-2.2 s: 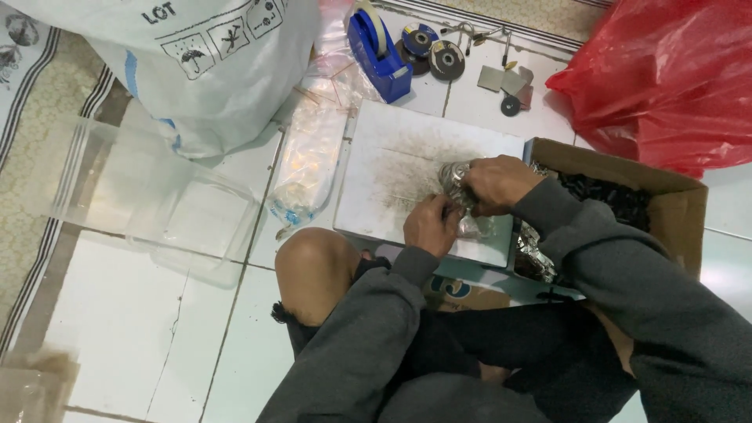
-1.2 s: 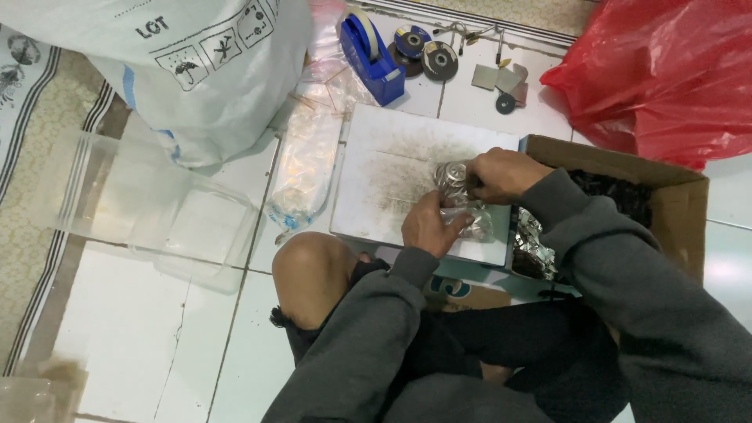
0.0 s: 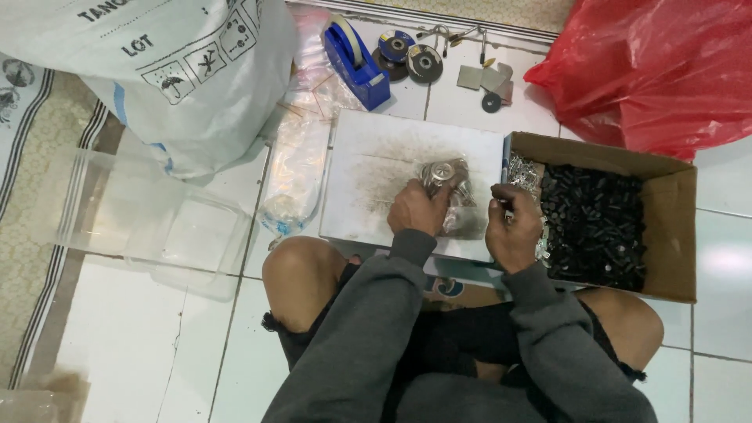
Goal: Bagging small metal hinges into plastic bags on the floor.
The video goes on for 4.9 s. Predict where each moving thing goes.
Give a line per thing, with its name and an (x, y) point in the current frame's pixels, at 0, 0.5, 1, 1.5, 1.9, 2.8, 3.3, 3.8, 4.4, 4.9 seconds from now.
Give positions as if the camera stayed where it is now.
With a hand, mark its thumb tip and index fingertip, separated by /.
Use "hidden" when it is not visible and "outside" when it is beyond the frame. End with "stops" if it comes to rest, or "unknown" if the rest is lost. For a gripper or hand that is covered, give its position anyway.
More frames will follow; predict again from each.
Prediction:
clear plastic bag of round metal rings: (449, 195) (450, 197) (454, 169) (450, 193) (443, 218) (448, 212) (449, 207) (448, 209) (467, 206) (452, 197)
left hand: (448, 188)/(423, 198) (432, 212)/(419, 199) (456, 209)/(452, 167) (449, 177)/(435, 148) (447, 180)/(429, 164) (455, 211)/(438, 205) (446, 215)/(430, 205) (449, 226)/(441, 226) (469, 240)/(450, 202) (454, 236)/(432, 195)
right hand: (497, 199)/(494, 190) (483, 214)/(508, 186) (444, 206)/(456, 168) (437, 238)/(454, 182) (440, 245)/(467, 203) (468, 216)/(463, 196) (470, 208)/(472, 182) (460, 201)/(461, 185) (483, 191)/(482, 175) (471, 179)/(471, 157)

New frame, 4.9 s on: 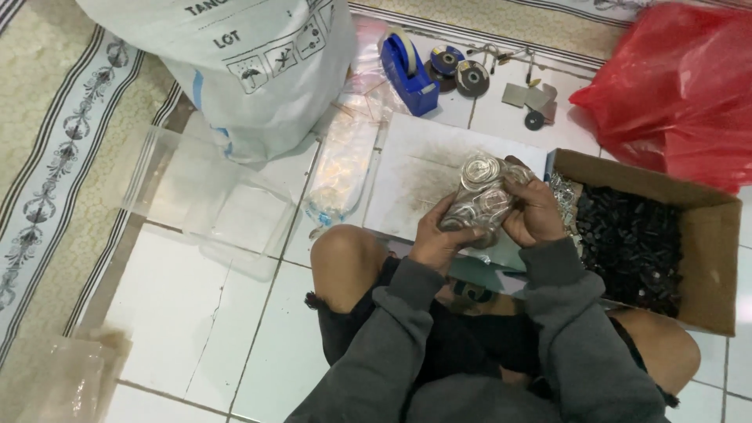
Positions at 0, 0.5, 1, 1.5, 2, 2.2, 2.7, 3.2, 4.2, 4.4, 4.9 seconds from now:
clear plastic bag of round metal rings: (484, 197) (373, 176) (242, 217) (232, 225) (230, 218) (231, 216) (242, 211) (240, 214) (250, 219) stops
left hand: (484, 233)/(465, 194) (379, 214)/(345, 177) (243, 241)/(217, 227) (221, 240)/(194, 243) (247, 241)/(220, 226) (257, 238)/(232, 225) (270, 227)/(245, 218) (268, 222)/(241, 209) (302, 188)/(312, 192) (367, 186)/(378, 192) (479, 239)/(467, 257)
right hand: (505, 181)/(506, 160) (385, 155)/(383, 130) (245, 202)/(246, 178) (239, 213)/(245, 195) (247, 227)/(228, 214) (245, 224)/(221, 213) (278, 211)/(257, 195) (262, 205)/(247, 194) (378, 147)/(320, 141) (458, 161)/(403, 144) (577, 221)/(574, 214)

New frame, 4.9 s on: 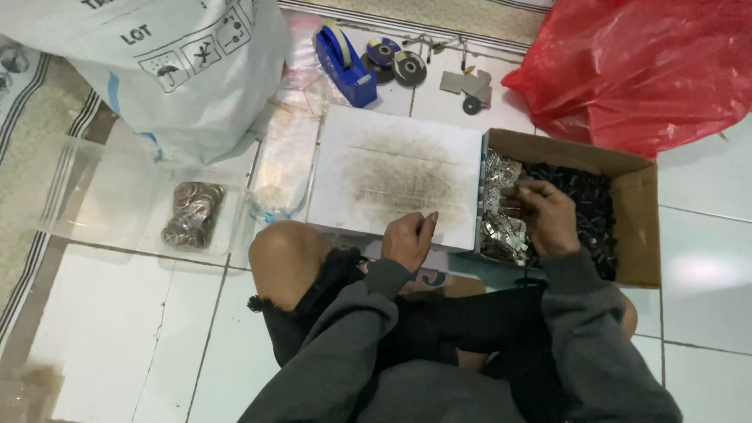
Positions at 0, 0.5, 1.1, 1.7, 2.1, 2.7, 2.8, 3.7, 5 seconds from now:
bunch of small silver metal hinges: hidden hidden hidden hidden hidden hidden hidden (523, 240) (432, 193)
left hand: (432, 216)/(423, 235) (518, 245)/(522, 232) (506, 246)/(504, 237) (510, 249)/(507, 241) (460, 243)/(459, 238) (442, 246)/(440, 245) (508, 248)/(504, 248) (517, 242)/(513, 246) (415, 188)/(426, 164)
right hand: (523, 191)/(520, 185) (519, 244)/(517, 226) (520, 248)/(516, 229) (527, 248)/(512, 230) (532, 253)/(510, 241) (527, 257)/(510, 236) (521, 249)/(506, 242) (531, 245)/(524, 231) (436, 186)/(432, 168)

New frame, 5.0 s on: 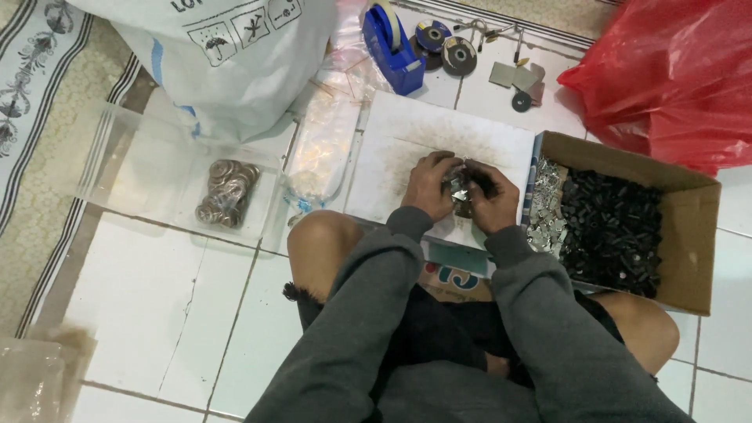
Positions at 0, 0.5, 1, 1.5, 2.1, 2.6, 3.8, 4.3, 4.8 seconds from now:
bunch of small silver metal hinges: (459, 188) (448, 178) (442, 173) (451, 174) (449, 184) stops
left hand: (447, 184)/(462, 159) (453, 186)/(447, 143) (464, 178)/(440, 137) (469, 173)/(449, 144) (549, 246)/(545, 235) (538, 244)/(528, 238) (551, 248)/(538, 243) (555, 246)/(542, 243) (561, 252)/(545, 250)
right hand: (470, 184)/(469, 166) (438, 205)/(463, 151) (435, 188)/(443, 158) (465, 181)/(460, 152) (554, 253)/(543, 227) (540, 245)/(543, 252) (539, 252)/(533, 249) (548, 245)/(539, 249) (552, 256)/(541, 239)

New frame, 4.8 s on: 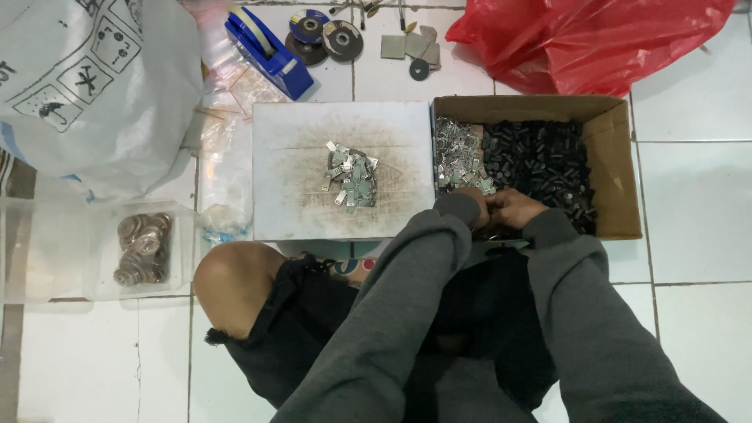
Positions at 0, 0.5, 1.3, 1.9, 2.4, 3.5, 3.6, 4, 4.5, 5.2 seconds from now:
bunch of small silver metal hinges: (351, 175) (351, 175) (351, 175) (334, 180) (351, 178) stops
bunch of small silver metal hinges: (490, 208) (486, 199) (356, 172) hidden hidden hidden hidden hidden hidden hidden
left hand: (484, 214)/(473, 215) (472, 200)/(465, 208) (347, 184)/(347, 166) (339, 233)/(301, 138) (343, 182)/(338, 150) (475, 217)/(471, 216) (470, 224)/(466, 203) (475, 222)/(459, 209) (476, 218)/(461, 211) (474, 219)/(465, 222)
right hand: (484, 218)/(472, 204) (482, 211)/(473, 198) (364, 179)/(356, 170) (339, 232)/(341, 145) (334, 194)/(337, 164) (472, 213)/(472, 194) (474, 212)/(472, 195) (477, 210)/(475, 208) (471, 218)/(474, 220) (480, 222)/(471, 223)

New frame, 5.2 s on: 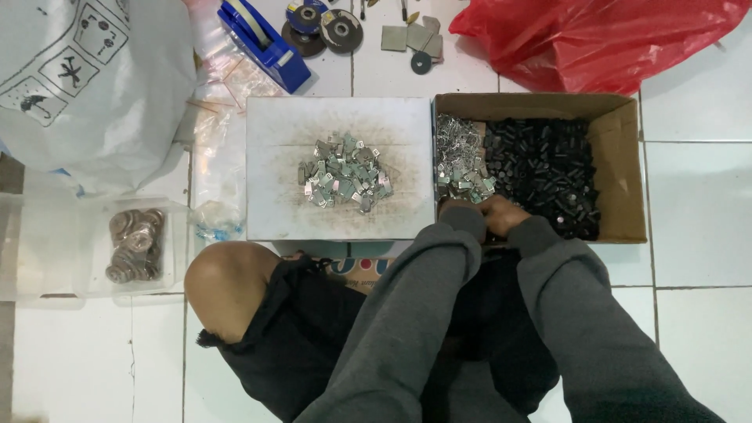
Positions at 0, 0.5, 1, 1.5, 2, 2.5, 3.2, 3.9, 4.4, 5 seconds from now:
bunch of small silver metal hinges: (344, 173) (344, 173) (344, 173) (344, 173) (344, 173) (333, 176) (346, 182) (312, 178) (312, 178) (326, 177)
bunch of small silver metal hinges: hidden (496, 210) (494, 212) (434, 171) (343, 168) hidden hidden hidden hidden hidden
left hand: (472, 215)/(462, 218) (482, 210)/(475, 218) (486, 215)/(478, 220) (428, 181)/(421, 186) (331, 170)/(334, 164) (302, 239)/(279, 136) (339, 185)/(332, 142) (365, 171)/(346, 150) (331, 149)/(338, 156) (326, 171)/(319, 147)
right hand: (478, 218)/(469, 219) (496, 224)/(484, 215) (494, 234)/(484, 219) (433, 197)/(423, 180) (349, 181)/(341, 167) (344, 237)/(350, 150) (328, 200)/(333, 157) (412, 125)/(376, 105) (418, 137)/(376, 116) (323, 211)/(326, 150)

